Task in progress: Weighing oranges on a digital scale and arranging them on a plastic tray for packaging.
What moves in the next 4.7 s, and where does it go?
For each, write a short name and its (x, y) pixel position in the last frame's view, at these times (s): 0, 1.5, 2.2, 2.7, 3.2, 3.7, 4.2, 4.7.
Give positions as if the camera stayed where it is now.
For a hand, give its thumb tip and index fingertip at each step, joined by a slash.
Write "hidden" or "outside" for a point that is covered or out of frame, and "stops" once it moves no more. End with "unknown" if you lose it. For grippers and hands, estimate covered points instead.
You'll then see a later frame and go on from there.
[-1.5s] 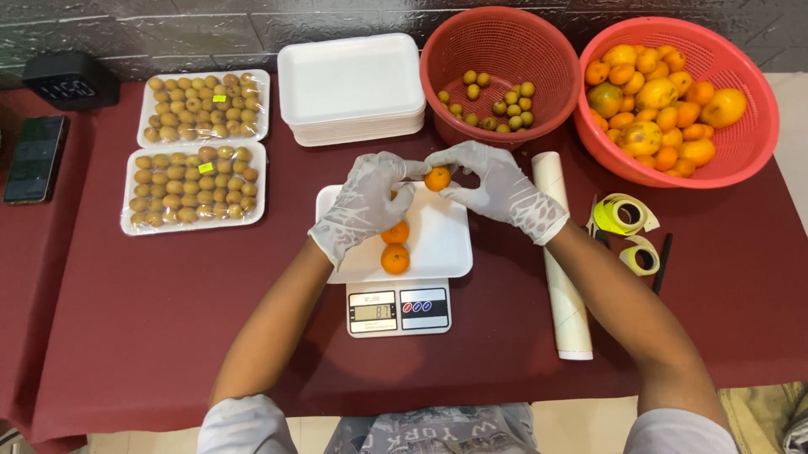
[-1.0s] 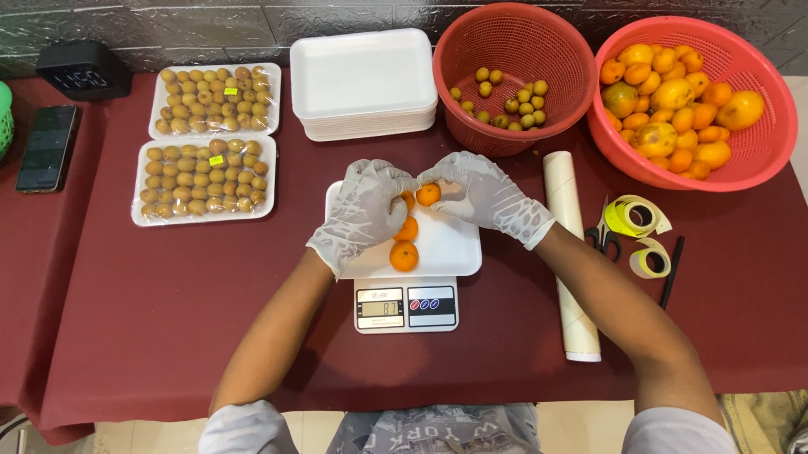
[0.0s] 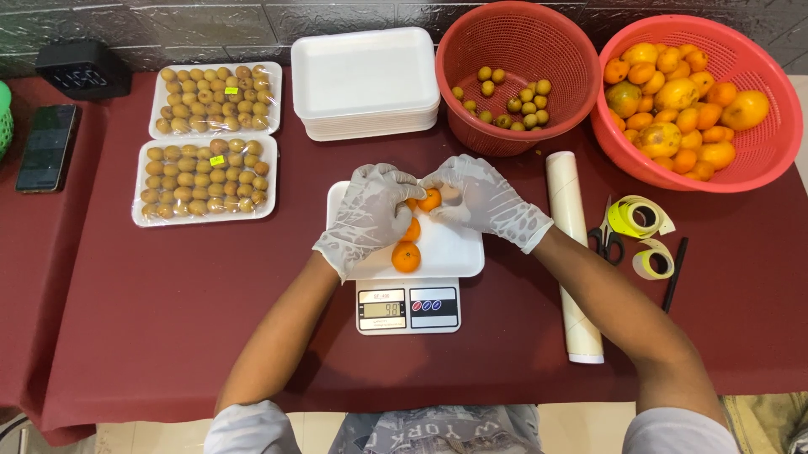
small orange: hidden hidden hidden hidden (711, 114) (711, 114) (711, 114) (737, 110)
left hand: (402, 211)/(420, 201) (388, 209)/(404, 195) (418, 205)/(434, 186) (533, 219)/(545, 205) (652, 174)/(671, 156) (689, 153)/(710, 106) (681, 153)/(696, 106) (687, 141)/(708, 101)
right hand: (431, 216)/(424, 185) (432, 215)/(426, 181) (455, 212)/(451, 172) (569, 215)/(573, 186) (748, 138)/(749, 111) (712, 130)/(733, 93) (703, 135)/(727, 115) (724, 128)/(749, 95)

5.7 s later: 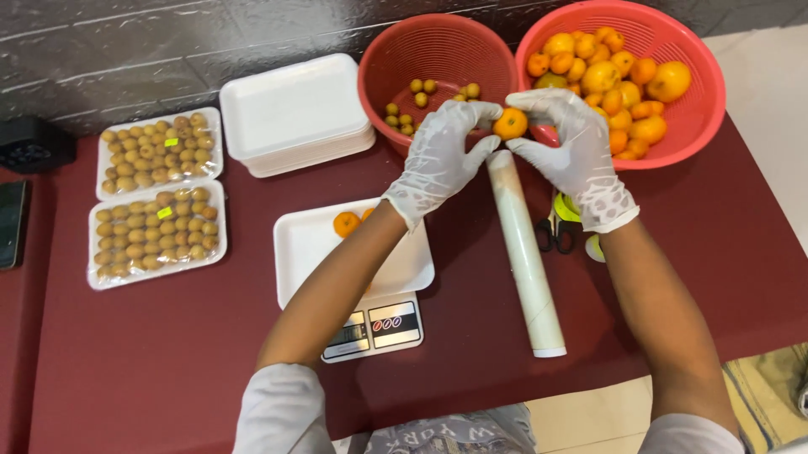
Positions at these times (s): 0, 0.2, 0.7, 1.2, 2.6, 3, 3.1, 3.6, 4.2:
small orange: (510, 124) (461, 143) (389, 208) (382, 239) stops
left hand: (496, 144)/(499, 110) (451, 161)/(450, 135) (380, 226)/(378, 204) (348, 238)/(352, 222) (348, 244)/(350, 223) (347, 244)/(349, 223) (349, 243)/(351, 222) (346, 243)/(348, 222) (349, 246)/(354, 232)
right hand: (499, 145)/(511, 100) (451, 165)/(456, 119) (394, 229)/(378, 189) (384, 255)/(372, 225) (386, 260)/(377, 225) (388, 260)/(383, 229) (390, 261)/(385, 229) (386, 260)/(370, 209) (383, 263)/(367, 212)

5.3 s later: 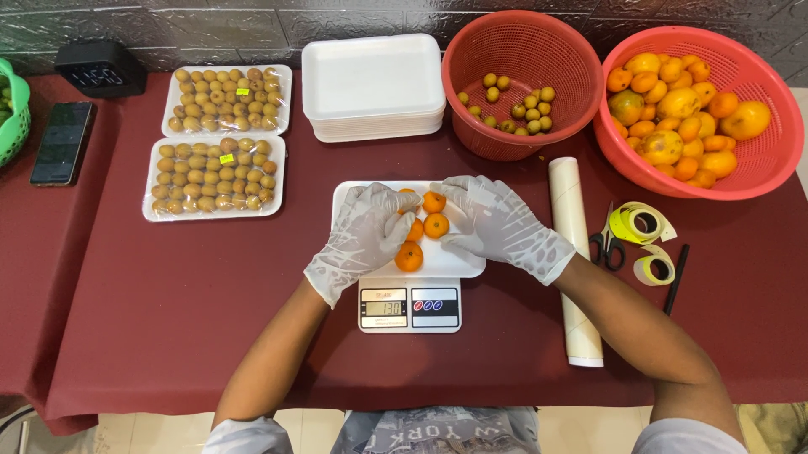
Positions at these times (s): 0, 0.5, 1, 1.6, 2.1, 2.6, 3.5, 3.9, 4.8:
left hand: (412, 222)/(417, 205) (411, 221)/(415, 204) (410, 222)/(416, 205) (417, 220)/(425, 203) (540, 216)/(558, 197) (651, 202)/(687, 174) (705, 152)/(731, 106) (683, 160)/(693, 96) (667, 162)/(664, 141)

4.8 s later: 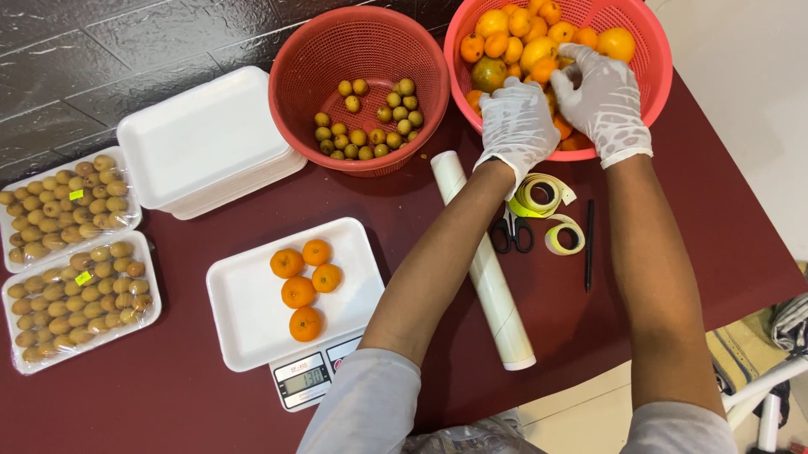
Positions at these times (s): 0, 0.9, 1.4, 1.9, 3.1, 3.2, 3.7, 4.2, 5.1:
small orange: hidden (542, 66) (542, 66) (556, 62) (563, 53) (555, 56) (366, 138) (248, 246) (258, 278)
left hand: (539, 120)/(529, 100) (531, 118)/(534, 91) (533, 123)/(535, 95) (541, 129)/(542, 79) (402, 202)/(419, 167) (331, 224)/(342, 191) (198, 307)/(196, 275) (183, 329)/(180, 294) (224, 328)/(225, 286)
right hand: (558, 73)/(560, 49) (643, 90)/(615, 60) (596, 82)/(590, 50) (559, 76)/(550, 45) (555, 65)/(570, 33) (544, 68)/(560, 36) (365, 154)/(343, 124) (255, 268)/(224, 248) (254, 296)/(240, 276)

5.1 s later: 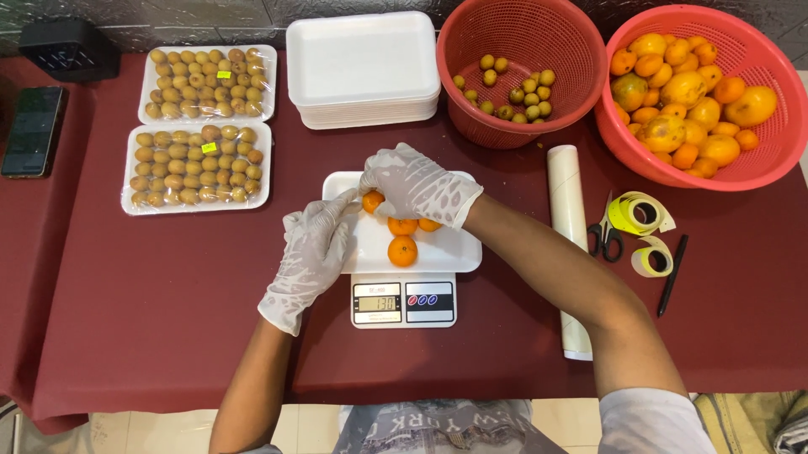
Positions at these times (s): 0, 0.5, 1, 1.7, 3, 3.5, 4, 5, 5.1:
left hand: (343, 230)/(357, 193) (346, 224)/(364, 192) (344, 226)/(363, 196) (343, 230)/(362, 193) (515, 181)/(541, 159) (677, 131)/(692, 119) (707, 103)/(704, 87) (661, 132)/(672, 111) (666, 133)/(683, 104)
right hand: (373, 213)/(364, 192) (375, 211)/(367, 190) (373, 215)/(366, 199) (381, 199)/(368, 187) (622, 202)/(614, 187) (756, 108)/(758, 85) (722, 117)/(739, 87) (702, 131)/(689, 99) (704, 132)/(704, 93)

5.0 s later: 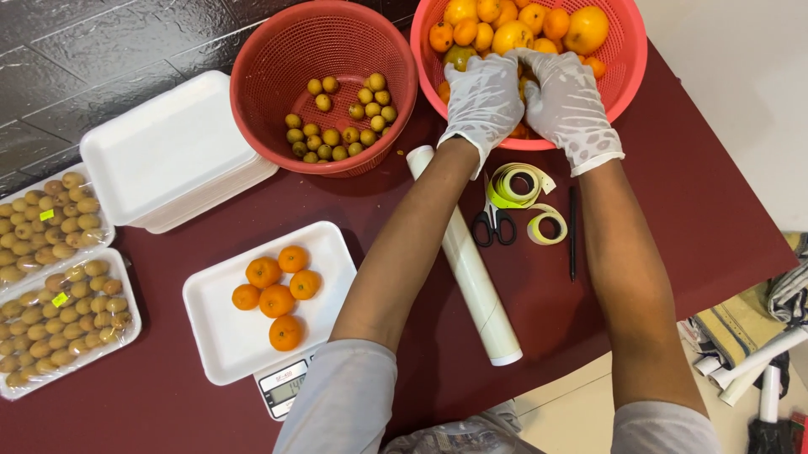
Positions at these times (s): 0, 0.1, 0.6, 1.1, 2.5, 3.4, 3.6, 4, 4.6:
small orange: hidden hidden (527, 54) (498, 83) (216, 338) (236, 339) (239, 337) stops
left hand: (505, 92)/(507, 67) (509, 92)/(511, 59) (514, 69)/(519, 36) (492, 97)/(493, 65) (240, 347)/(209, 325) (255, 346)/(231, 326) (257, 347)/(232, 328) (252, 350)/(224, 327) (243, 356)/(215, 332)
right hand: (532, 85)/(508, 56) (534, 85)/(518, 46) (534, 72)/(536, 34) (504, 96)/(506, 65) (224, 328)/(213, 318) (231, 338)/(229, 318) (233, 335)/(233, 311) (249, 321)/(243, 293) (243, 312)/(231, 292)

